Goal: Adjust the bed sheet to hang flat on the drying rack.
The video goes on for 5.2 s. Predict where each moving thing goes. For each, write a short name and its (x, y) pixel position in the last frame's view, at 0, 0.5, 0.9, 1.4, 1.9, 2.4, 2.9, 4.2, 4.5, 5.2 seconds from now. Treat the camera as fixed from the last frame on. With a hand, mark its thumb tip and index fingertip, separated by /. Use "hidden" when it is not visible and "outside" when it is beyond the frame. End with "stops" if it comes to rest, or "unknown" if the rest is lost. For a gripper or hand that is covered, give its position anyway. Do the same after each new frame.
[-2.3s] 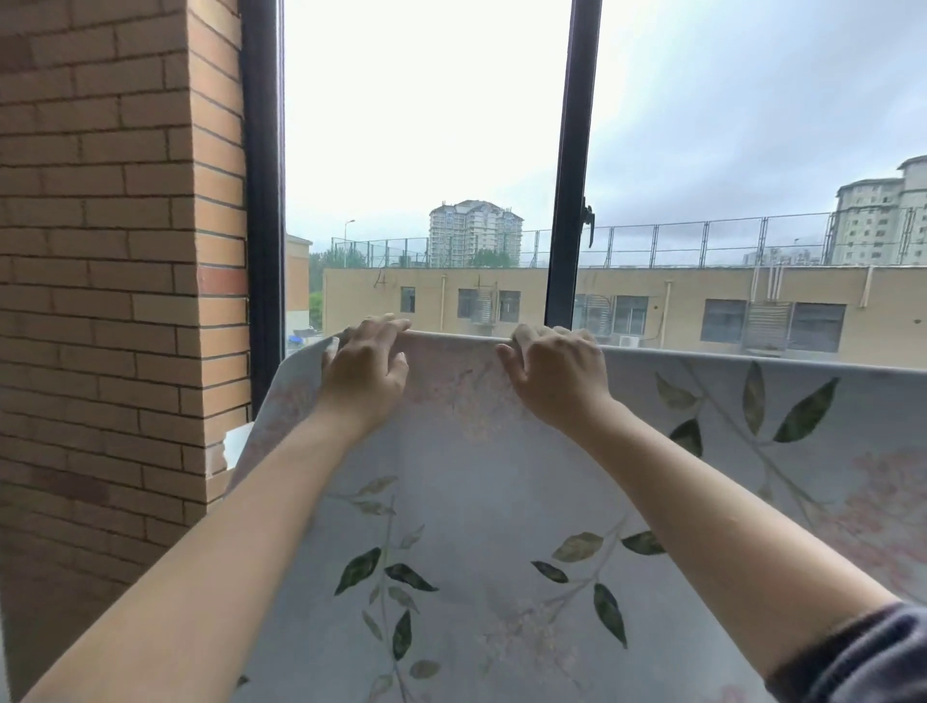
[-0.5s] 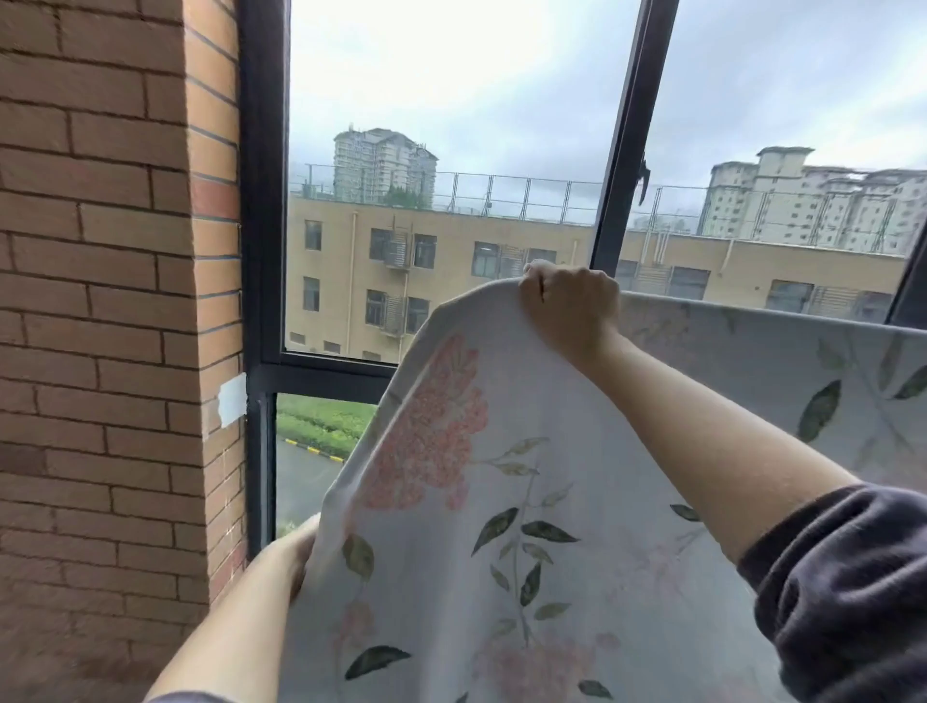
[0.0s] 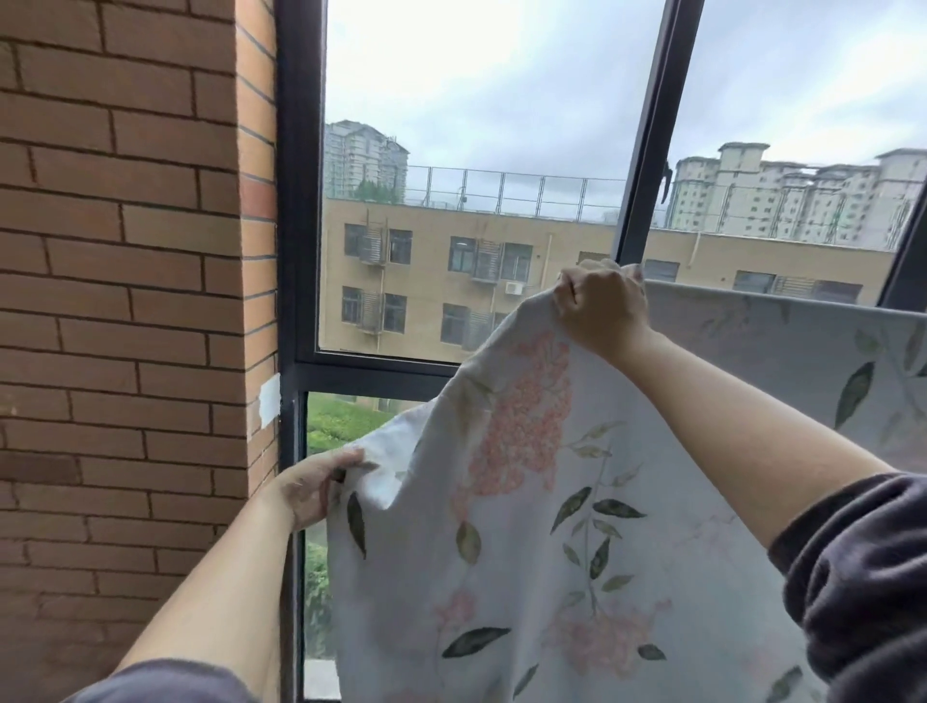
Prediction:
pale blue floral bed sheet: (623, 507) (596, 492) (577, 460) (596, 450) (586, 430) (577, 425) (594, 444) (812, 454) (847, 455) outside
left hand: (367, 454)/(377, 465) (292, 336)/(340, 363) (280, 280)/(322, 294) (302, 202)/(329, 230) (263, 175)/(263, 174) (250, 153)/(259, 163) (269, 271)/(245, 263) outside/(867, 320) outside outside
right hand: (567, 276)/(572, 301) (555, 282)/(560, 310) (562, 271)/(570, 290) (584, 268)/(585, 294) (595, 238)/(587, 255) (601, 244)/(578, 245) (591, 268)/(606, 298) outside outside outside

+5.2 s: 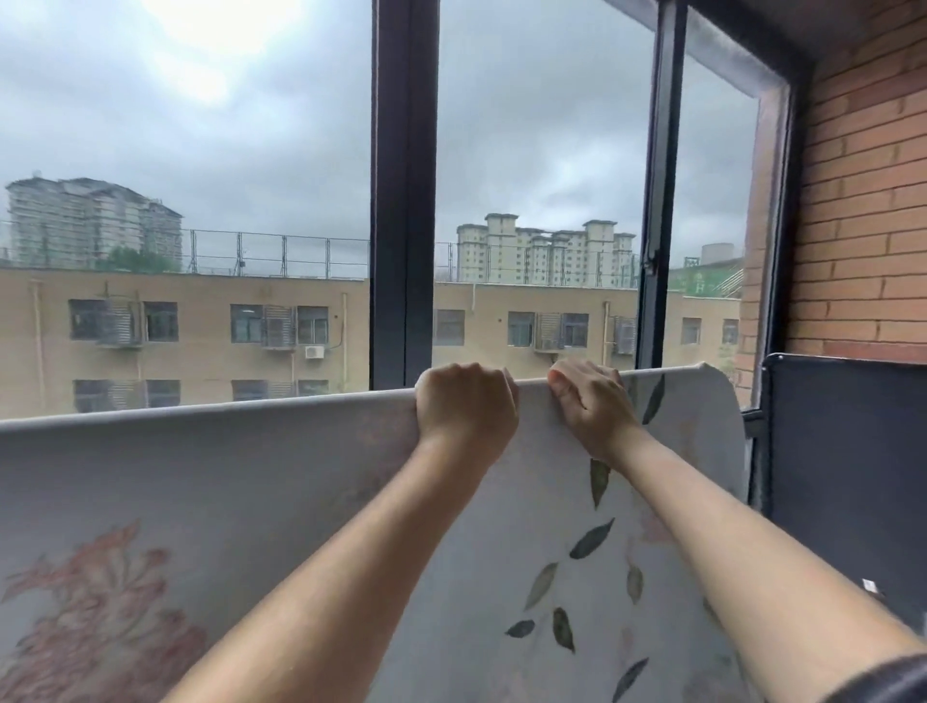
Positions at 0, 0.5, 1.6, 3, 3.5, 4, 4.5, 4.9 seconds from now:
pale blue floral bed sheet: (420, 565) (548, 543) (662, 546) (802, 527) (781, 505) (790, 497) (775, 498) (760, 466)
left hand: (508, 362)/(481, 392) (631, 360)/(605, 382) (717, 365)/(688, 380) (739, 367)/(709, 373) (745, 368)/(723, 378) (741, 365)/(720, 370) (736, 368)/(717, 375) (736, 360)/(713, 375)
right hand: (549, 369)/(555, 394) (668, 369)/(653, 384) (758, 561)/(756, 562) (921, 484)/(890, 481) (877, 369)/(873, 365) (891, 427)/(872, 430) (869, 386)/(862, 379) (827, 349)/(840, 343)

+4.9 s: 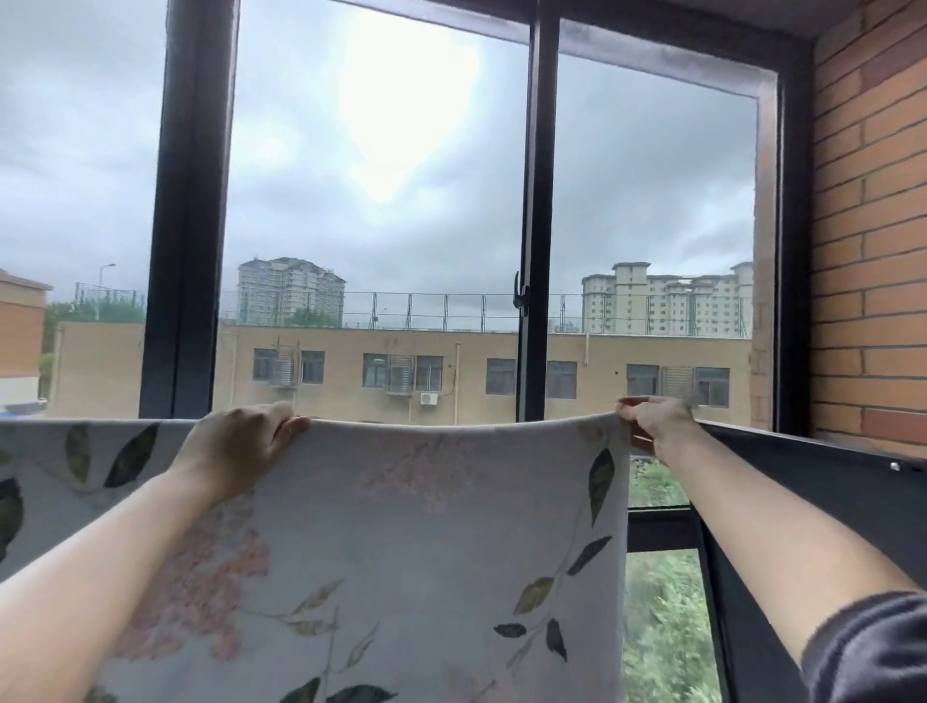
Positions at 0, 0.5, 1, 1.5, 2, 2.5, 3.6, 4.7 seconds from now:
pale blue floral bed sheet: (319, 565) (324, 571) (324, 585) (327, 597) (310, 640) outside outside outside
left hand: (304, 411)/(279, 429) (325, 396)/(302, 426) (322, 397)/(301, 421) (332, 415)/(294, 435) (366, 429)/(349, 435) (470, 499)/(458, 510) (534, 431)/(528, 440) outside
right hand: (616, 408)/(623, 400) (608, 419)/(608, 414) (605, 402)/(620, 393) (615, 418)/(617, 407) (630, 444)/(629, 429) (622, 529)/(620, 527) (606, 479)/(605, 494) outside

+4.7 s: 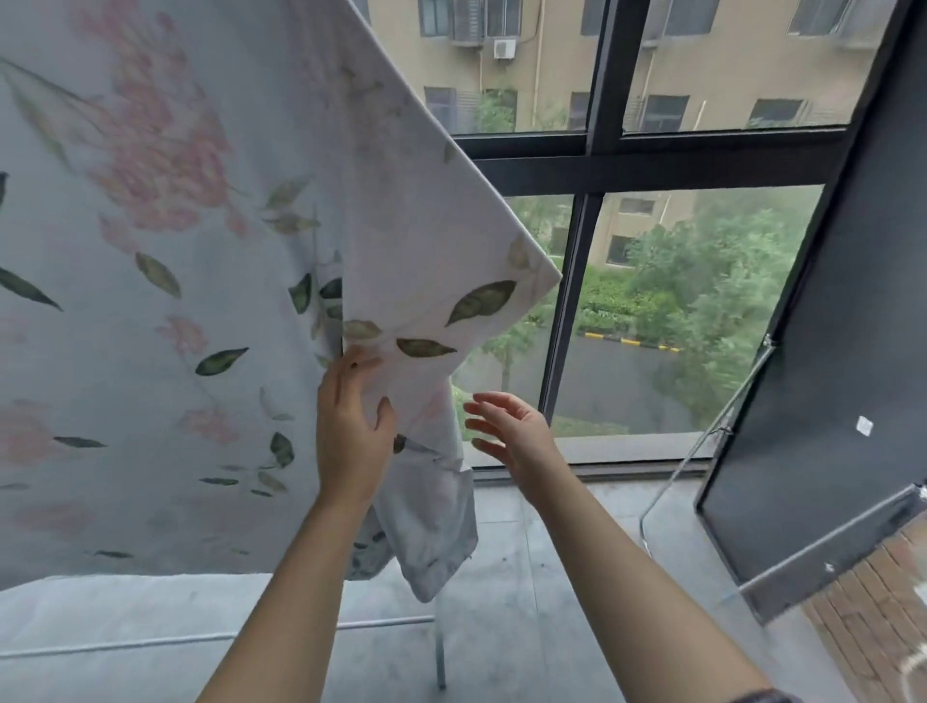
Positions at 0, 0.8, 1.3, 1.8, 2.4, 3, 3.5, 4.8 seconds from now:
pale blue floral bed sheet: (232, 312) (216, 285) (233, 280) (174, 326) (91, 449) (229, 494) (267, 646) outside
left hand: (382, 398)/(375, 359) (369, 396)/(367, 381) (372, 423)/(368, 422) (381, 517)/(373, 496) (346, 649)/(345, 649) (500, 660)/(508, 676) (465, 492)/(464, 477) (336, 578)/(316, 599)
right hand: (474, 406)/(471, 401) (388, 407)/(396, 382) (397, 396)/(394, 388) (374, 480)/(374, 467) (354, 633)/(354, 607) (529, 569)/(522, 560) (509, 468)/(499, 466) (309, 511)/(309, 524)

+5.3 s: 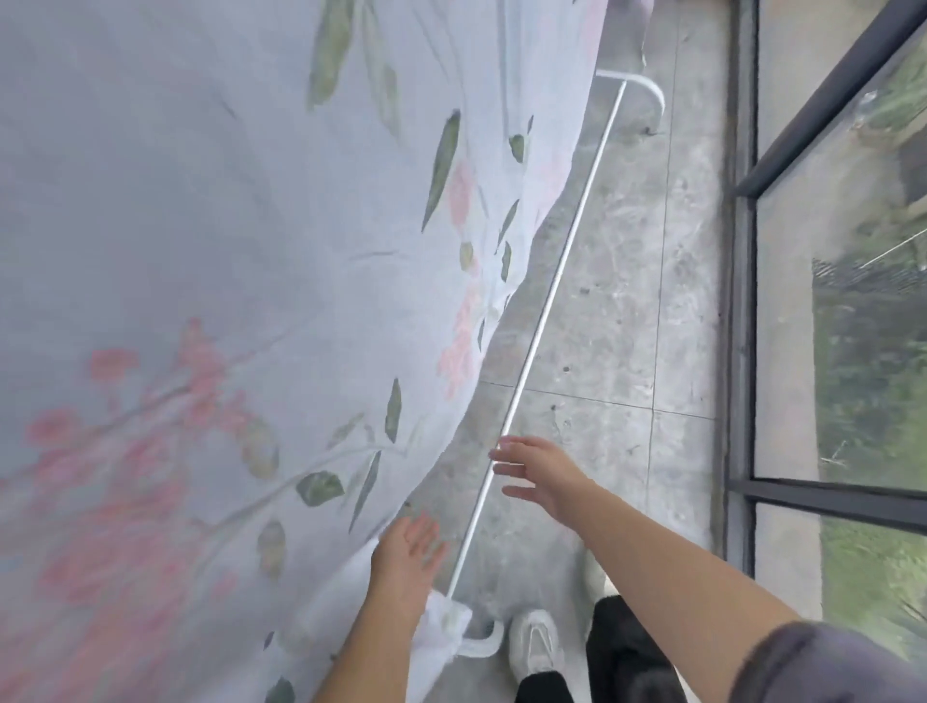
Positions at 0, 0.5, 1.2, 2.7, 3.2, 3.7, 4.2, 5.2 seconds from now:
pale blue floral bed sheet: (246, 304) (297, 351) (313, 313) (407, 139) (447, 47) outside outside outside
left hand: (414, 521)/(426, 514) (387, 473)/(383, 459) (418, 457)/(429, 464) (496, 274)/(503, 275) (555, 188)/(553, 192) (509, 157)/(503, 156) (549, 81)/(544, 86) (563, 66)/(572, 79)
right hand: (498, 450)/(497, 443) (425, 402)/(422, 393) (456, 388)/(463, 386) (533, 216)/(526, 218) (583, 147)/(578, 153) (538, 120)/(537, 116) (634, 21)/(644, 17) (637, 15)/(655, 5)

